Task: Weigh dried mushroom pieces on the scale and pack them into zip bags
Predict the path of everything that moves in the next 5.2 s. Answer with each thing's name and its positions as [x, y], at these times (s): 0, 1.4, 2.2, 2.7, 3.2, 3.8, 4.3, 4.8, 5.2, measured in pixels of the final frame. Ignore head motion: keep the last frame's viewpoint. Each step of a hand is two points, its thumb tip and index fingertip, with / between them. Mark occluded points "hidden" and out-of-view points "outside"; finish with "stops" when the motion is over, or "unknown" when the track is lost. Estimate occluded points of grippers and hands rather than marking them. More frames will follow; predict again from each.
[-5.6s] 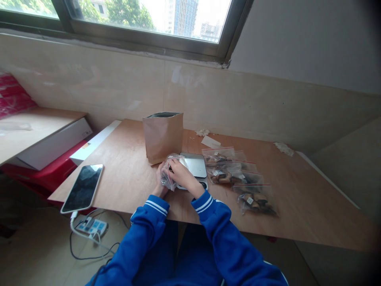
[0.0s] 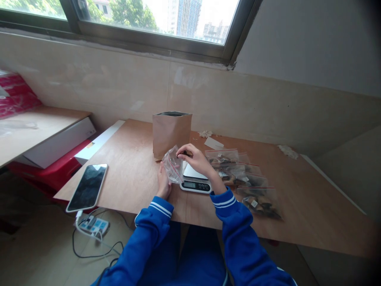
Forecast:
clear zip bag with red seal: [173, 165] [174, 165] [172, 166] [174, 171] [173, 171] [172, 169] [174, 168] [174, 167] [178, 174]
small bunch of dried mushroom pieces: [186, 153] [176, 117] hidden hidden hidden hidden hidden hidden hidden
right hand: [179, 154]/[178, 154] [171, 114]/[175, 121] [179, 159]/[177, 167] unknown

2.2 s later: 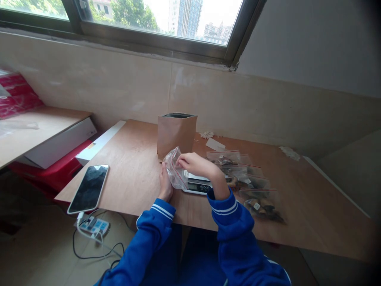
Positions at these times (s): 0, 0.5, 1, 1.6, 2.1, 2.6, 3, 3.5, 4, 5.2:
clear zip bag with red seal: [176, 168] [177, 173] [177, 173] [175, 171] [178, 170] [177, 169] [182, 177] [193, 183] [173, 184] [173, 184]
clear zip bag with red seal: [235, 176] [235, 176] [235, 176] [235, 176] [235, 176] [235, 176] [235, 176] [235, 176] [235, 177] [221, 183]
left hand: [165, 163]/[172, 161] [165, 163]/[172, 161] [165, 163]/[171, 160] [164, 163]/[173, 162] [165, 162]/[174, 161] [165, 162]/[174, 161] [166, 164]/[174, 161] [179, 171]/[180, 175] [158, 171]/[153, 165] [189, 179]/[194, 181]

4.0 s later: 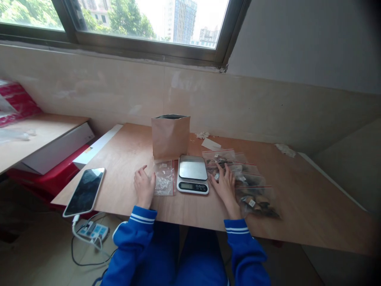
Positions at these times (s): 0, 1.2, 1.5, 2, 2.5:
clear zip bag with red seal: [227, 174] [196, 174] [184, 185] [180, 179] [180, 176]
handful of dark dried mushroom pieces: hidden [196, 167] [186, 174] [173, 172] [175, 170]
left hand: [154, 172]/[149, 166] [181, 177]/[186, 179] [181, 179]/[182, 187] [185, 182]/[188, 190] [186, 184]/[188, 195]
right hand: [214, 174]/[218, 164] [205, 186]/[199, 188] [194, 197]/[186, 205] [187, 190]/[184, 190] [188, 189]/[185, 192]

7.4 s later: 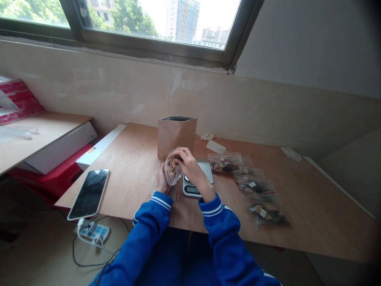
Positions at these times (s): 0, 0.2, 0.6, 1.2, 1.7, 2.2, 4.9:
handful of dark dried mushroom pieces: [178, 158] [191, 141] [184, 106] [176, 115] [176, 120] [181, 121] hidden
right hand: [178, 159]/[171, 157] [186, 140]/[186, 136] [181, 104]/[180, 102] [175, 115]/[172, 112] [175, 120]/[169, 120] [179, 121]/[174, 119] [169, 167]/[166, 163]

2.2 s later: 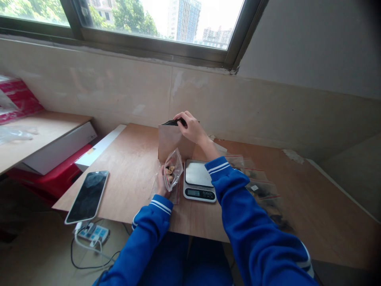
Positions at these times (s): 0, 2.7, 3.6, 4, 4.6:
handful of tan dried mushroom pieces: [170, 172] [173, 166] [177, 110] [181, 116] hidden
right hand: [179, 122]/[174, 121] [169, 170]/[166, 165] [178, 112]/[173, 106] [176, 118]/[173, 116] [175, 121]/[176, 125]

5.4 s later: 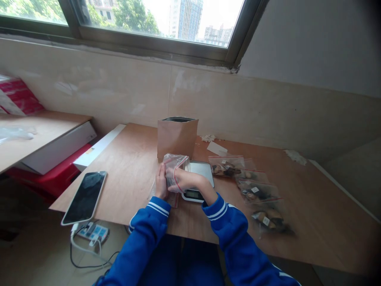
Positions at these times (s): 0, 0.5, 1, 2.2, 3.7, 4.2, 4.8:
clear zip bag with red seal: [175, 172] [175, 174] [170, 172] [187, 173] [169, 184] [165, 187] [165, 187]
labelled zip bag of dark mushrooms: [270, 219] [270, 219] [270, 219] [270, 219] hidden [268, 208] [189, 184]
left hand: [164, 164]/[170, 160] [164, 164]/[169, 161] [160, 164]/[165, 161] [176, 165]/[179, 163] [177, 187]/[178, 175] [181, 182]/[184, 179] [193, 186]/[195, 189]

